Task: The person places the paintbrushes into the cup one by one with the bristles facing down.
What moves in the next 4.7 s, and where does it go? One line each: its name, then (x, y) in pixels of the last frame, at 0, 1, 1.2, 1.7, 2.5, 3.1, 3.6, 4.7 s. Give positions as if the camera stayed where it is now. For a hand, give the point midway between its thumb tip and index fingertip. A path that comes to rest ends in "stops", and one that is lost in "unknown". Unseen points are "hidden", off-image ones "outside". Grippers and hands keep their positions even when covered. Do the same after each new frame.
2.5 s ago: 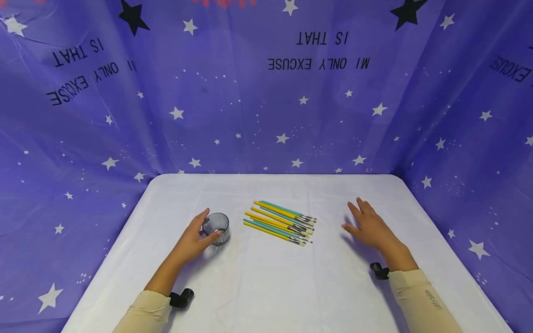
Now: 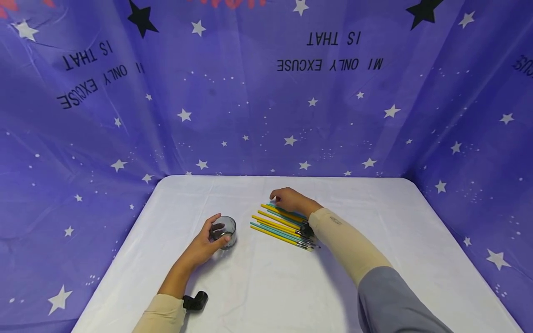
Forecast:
teal paintbrush: (293, 213) (293, 213) (292, 213) (294, 210) (292, 202) (281, 205) (269, 202) (238, 200)
right hand: (272, 204) (273, 207) (273, 207) (276, 201) (274, 187) (270, 179) (265, 170) (245, 165)

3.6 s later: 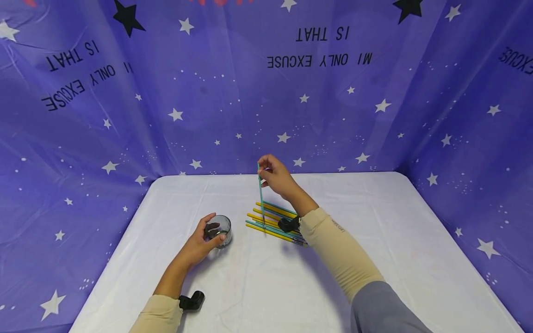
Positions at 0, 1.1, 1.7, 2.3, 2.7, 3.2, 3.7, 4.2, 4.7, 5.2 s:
teal paintbrush: (262, 200) (232, 199) (221, 206) (217, 213) stops
right hand: (257, 168) (237, 164) (225, 179) (216, 188) (219, 189) (242, 189) (260, 192) (265, 197) stops

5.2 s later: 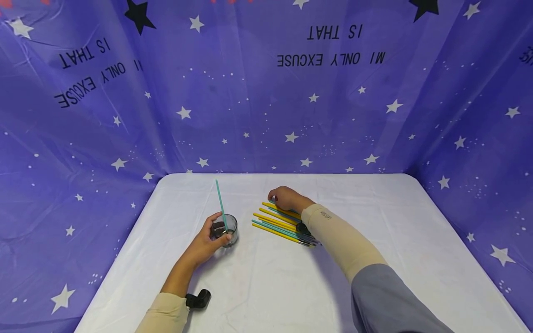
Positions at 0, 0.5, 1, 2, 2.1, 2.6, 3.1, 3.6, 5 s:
teal paintbrush: (294, 211) (293, 210) (295, 204) (281, 212) (280, 213) (266, 211) (256, 201) (249, 194) (228, 207)
right hand: (272, 201) (273, 201) (271, 190) (268, 184) (266, 185) (259, 178) (254, 169) (251, 162) (228, 179)

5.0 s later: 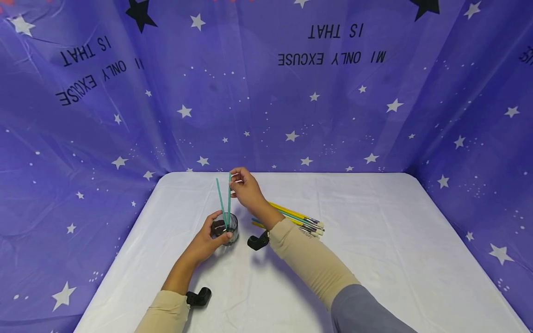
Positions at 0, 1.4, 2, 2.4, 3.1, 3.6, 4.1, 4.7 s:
right hand: (229, 178) (233, 186) (262, 191) (269, 198) (270, 203) stops

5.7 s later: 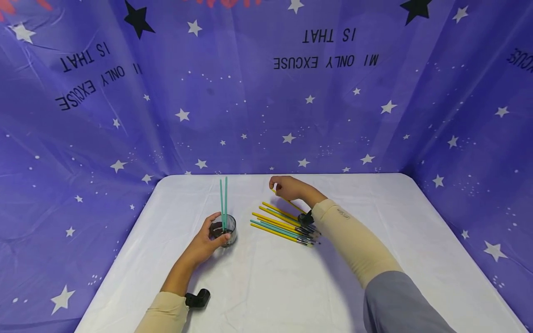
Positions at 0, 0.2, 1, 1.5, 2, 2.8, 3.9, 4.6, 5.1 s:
yellow paintbrush: (293, 205) (292, 205) (280, 217) (270, 217) (262, 214) (248, 202) (231, 204) (227, 211) (227, 210)
right hand: (273, 193) (272, 189) (262, 189) (257, 186) (253, 180) (248, 167) (233, 172) (226, 183) (235, 192)

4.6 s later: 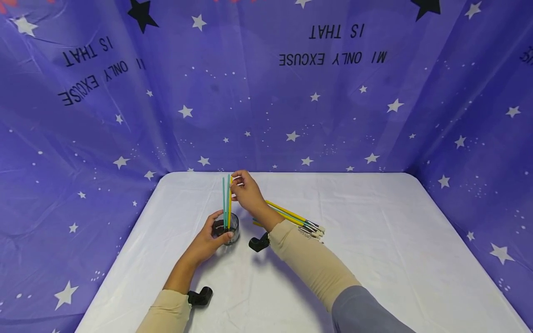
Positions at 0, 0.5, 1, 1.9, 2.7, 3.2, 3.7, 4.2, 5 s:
right hand: (230, 181) (238, 190) (255, 194) (272, 197) (269, 204) (270, 205) (272, 199) (274, 193) (272, 181)

